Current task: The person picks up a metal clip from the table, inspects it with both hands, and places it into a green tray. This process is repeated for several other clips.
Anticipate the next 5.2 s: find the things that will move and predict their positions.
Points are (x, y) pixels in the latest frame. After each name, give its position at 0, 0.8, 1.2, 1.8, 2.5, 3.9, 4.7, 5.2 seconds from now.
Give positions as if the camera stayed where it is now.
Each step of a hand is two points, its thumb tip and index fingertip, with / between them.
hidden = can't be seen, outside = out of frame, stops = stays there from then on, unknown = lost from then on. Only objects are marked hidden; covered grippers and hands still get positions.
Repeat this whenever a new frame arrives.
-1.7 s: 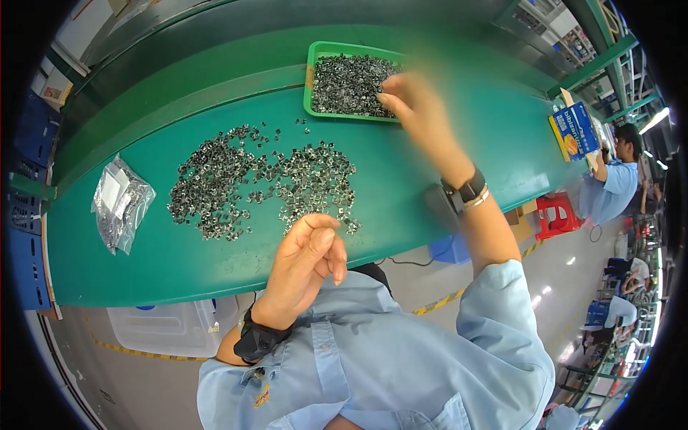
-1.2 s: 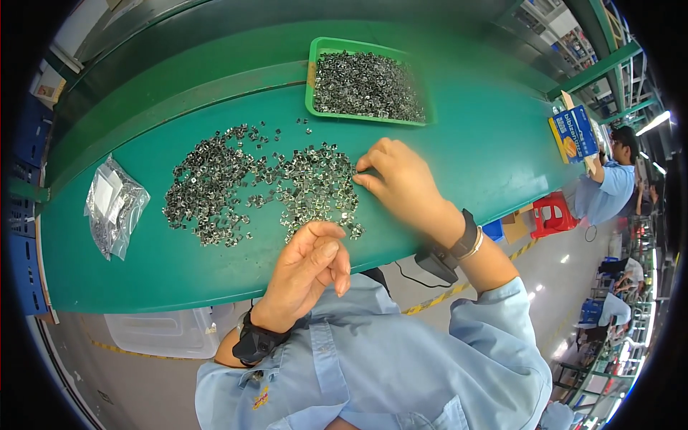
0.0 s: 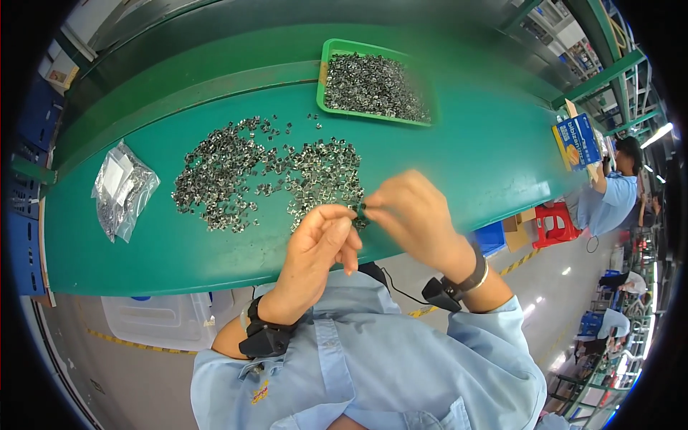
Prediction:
small metal clip: (362, 206) (354, 237) (353, 237) (356, 242) (371, 246) (364, 231) hidden hidden
small metal clip: hidden hidden hidden hidden hidden hidden (361, 156) (353, 222)
left hand: (340, 221)/(352, 217) (341, 232)/(348, 233) (340, 235)/(347, 234) (346, 238)/(348, 244) (357, 239)/(361, 247) (355, 232)/(360, 234) (336, 233)/(344, 226) (342, 222)/(353, 221)
right hand: (374, 211)/(376, 202) (359, 243)/(362, 233) (363, 241)/(364, 234) (361, 246)/(364, 239) (372, 252)/(378, 245) (367, 239)/(372, 234) (371, 160)/(370, 151) (364, 228)/(359, 218)

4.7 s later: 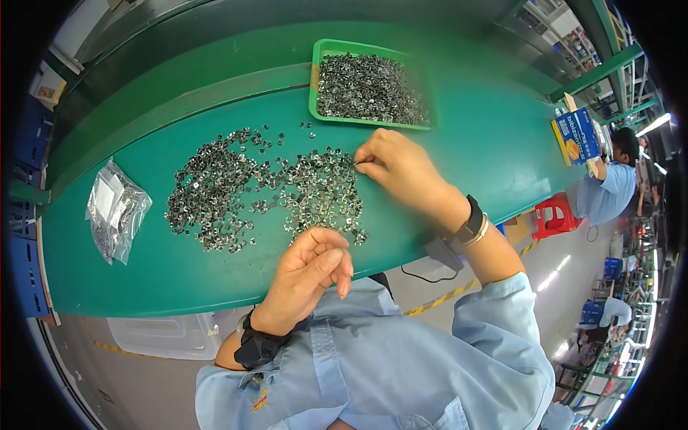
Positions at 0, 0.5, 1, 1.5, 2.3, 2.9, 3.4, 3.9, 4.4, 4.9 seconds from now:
small metal clip: (356, 164) (351, 238) (345, 243) (338, 248) (346, 258) (361, 265) (358, 267) hidden hidden hidden
left hand: (334, 251)/(343, 243) (340, 239)/(351, 237) (335, 247)/(344, 248) (325, 248)/(336, 247) (334, 256)/(341, 257) (353, 265)/(350, 267) (344, 263)/(350, 268) (324, 242)/(335, 241) (317, 244)/(330, 242) (337, 241)/(347, 239)
right hand: (367, 169)/(365, 159) (363, 244)/(357, 236) (360, 257)/(329, 233) (350, 253)/(349, 243) (352, 261)/(351, 254) (365, 269)/(367, 263) (362, 271)/(367, 265) (380, 168)/(386, 163) (375, 204)/(372, 193) (381, 207)/(382, 196)

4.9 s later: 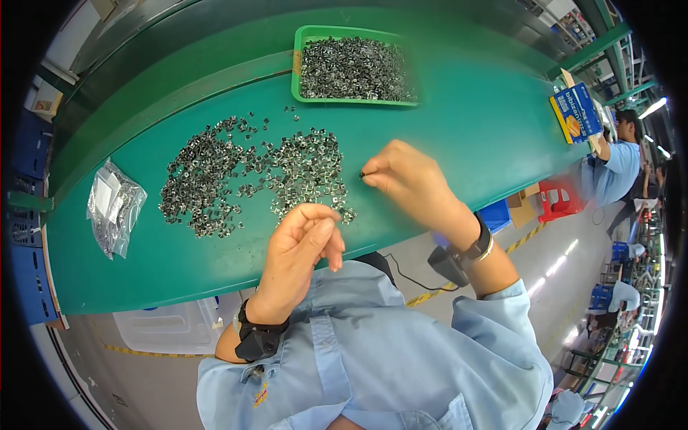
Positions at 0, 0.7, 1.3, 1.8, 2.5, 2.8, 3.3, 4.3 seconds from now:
small metal clip: (362, 175) (345, 229) (339, 239) (348, 242) (344, 244) hidden hidden hidden
small metal clip: hidden hidden hidden hidden hidden hidden (344, 167) (346, 234)
left hand: (324, 219)/(334, 217) (333, 224)/(341, 231) (324, 235)/(332, 240) (339, 238)/(338, 244) (332, 239)/(335, 245) (305, 222)/(319, 220) (300, 222)/(314, 219) (332, 231)/(342, 233)
right hand: (371, 185)/(371, 173) (355, 236)/(357, 225) (348, 246)/(347, 237) (355, 246)/(354, 240) (349, 249)/(351, 242) (359, 148)/(361, 140) (356, 165)/(357, 157) (353, 236)/(355, 228)

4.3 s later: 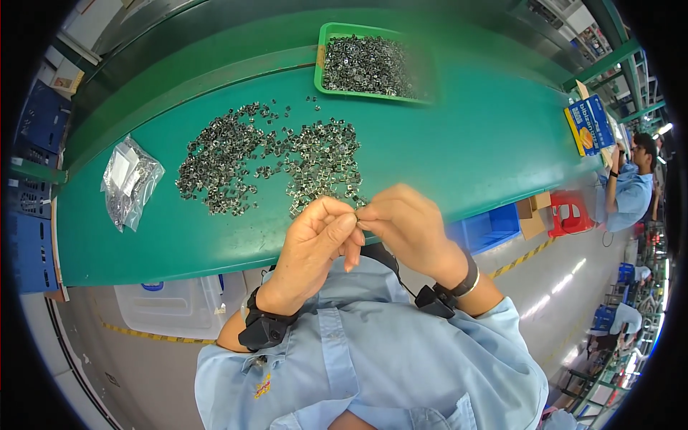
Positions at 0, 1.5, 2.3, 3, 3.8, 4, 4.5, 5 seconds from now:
small metal clip: hidden hidden (363, 170) (358, 204) (354, 188) stops
left hand: (344, 215)/(353, 219) (331, 212)/(342, 214) (334, 211)/(347, 210) (344, 202)/(355, 204) (346, 195)/(347, 190) (345, 189)/(349, 186) (347, 191)/(351, 190) (344, 198)/(343, 184)
right hand: (364, 224)/(366, 214) (386, 149)/(389, 143) (376, 177)/(372, 169) (364, 206)/(366, 195) (363, 196)/(361, 180) (363, 192)/(363, 179) (364, 197)/(360, 181) (361, 192)/(360, 179)

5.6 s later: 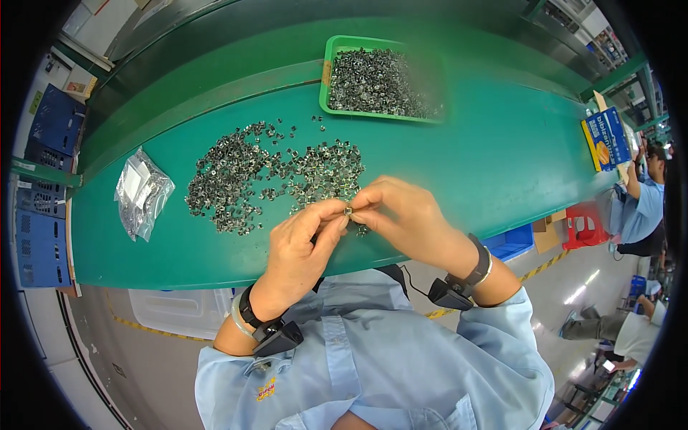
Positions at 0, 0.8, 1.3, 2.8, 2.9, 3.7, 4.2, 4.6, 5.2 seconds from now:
small metal clip: (348, 211) (354, 200) (352, 214) (342, 252) (342, 251) (357, 256) (347, 261) (349, 256) (351, 218)
left hand: (342, 221)/(342, 207) (328, 214)/(325, 199) (343, 225)/(344, 208) (329, 250)/(338, 251) (329, 249)/(339, 251) (343, 253)/(348, 257) (333, 253)/(339, 259) (330, 248)/(340, 256) (335, 221)/(346, 223)
right hand: (360, 217)/(359, 205) (360, 208)/(361, 195) (361, 216)/(357, 205) (350, 255)/(348, 247) (352, 254)/(350, 247) (362, 260)/(364, 254) (351, 265)/(354, 261) (350, 259)/(355, 254) (361, 214)/(366, 207)

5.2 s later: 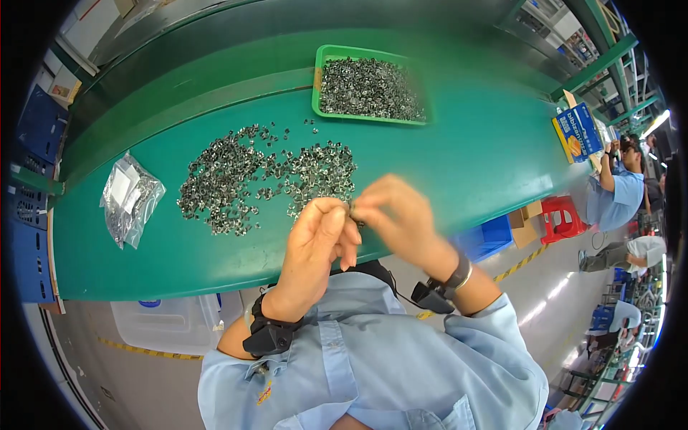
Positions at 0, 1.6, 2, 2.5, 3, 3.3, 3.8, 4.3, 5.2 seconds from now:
small metal clip: hidden hidden (382, 177) (379, 180) (337, 236) (338, 242) (348, 244) (353, 254) (356, 260)
left hand: (336, 213)/(345, 215) (360, 247)/(361, 207) unknown
right hand: (359, 205)/(364, 199) (388, 176)/(381, 163) (402, 182)/(395, 171) (388, 189)/(384, 177) (344, 243)/(342, 232) (348, 247)/(347, 237) (354, 250)/(356, 240) (356, 259)/(360, 250) (360, 264)/(362, 260)

